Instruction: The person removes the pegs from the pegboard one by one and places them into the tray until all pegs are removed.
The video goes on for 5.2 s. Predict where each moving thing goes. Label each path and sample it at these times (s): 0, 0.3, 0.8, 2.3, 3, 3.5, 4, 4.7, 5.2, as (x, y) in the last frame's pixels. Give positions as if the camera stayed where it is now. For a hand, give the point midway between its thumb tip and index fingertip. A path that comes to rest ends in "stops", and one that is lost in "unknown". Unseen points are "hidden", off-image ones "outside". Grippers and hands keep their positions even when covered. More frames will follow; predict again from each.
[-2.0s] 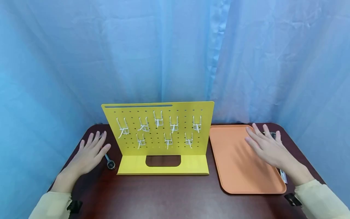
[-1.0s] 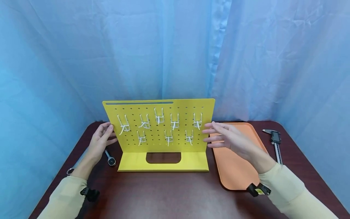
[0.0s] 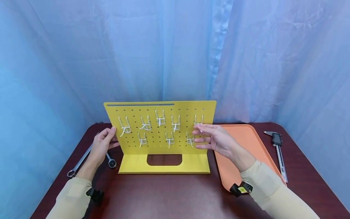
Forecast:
white metal peg hook: (199, 123) (199, 123) (202, 124) (223, 128) (220, 131) stops
right hand: (197, 127) (198, 127) (202, 128) (224, 132) (222, 134) (223, 134) (217, 124) (189, 132) (183, 131)

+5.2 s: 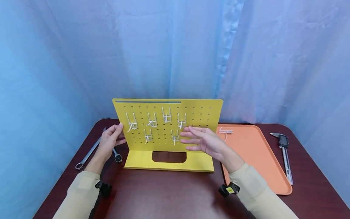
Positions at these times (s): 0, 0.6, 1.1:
right hand: (188, 129) (183, 127) (180, 125)

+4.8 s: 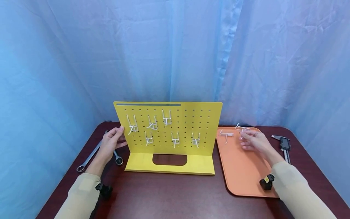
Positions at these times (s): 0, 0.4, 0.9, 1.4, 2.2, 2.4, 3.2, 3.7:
white metal peg hook: (242, 128) (240, 132) (236, 133) stops
right hand: (242, 132) (239, 135) (237, 137) (237, 137) (236, 131) (229, 135) (178, 129) (167, 124)

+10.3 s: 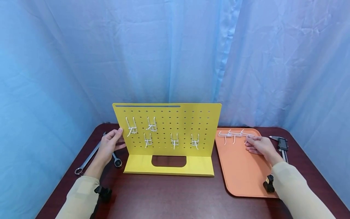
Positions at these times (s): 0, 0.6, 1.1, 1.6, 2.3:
right hand: (248, 138) (249, 138) (247, 129) (245, 107) (193, 111)

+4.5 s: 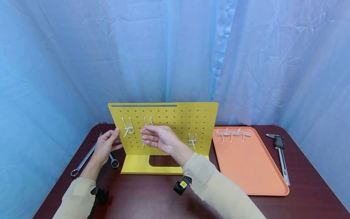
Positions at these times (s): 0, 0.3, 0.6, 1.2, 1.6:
white metal peg hook: (148, 124) (148, 124) (148, 124) (153, 124) (160, 121)
right hand: (147, 127) (147, 127) (147, 128) (152, 130) (161, 128)

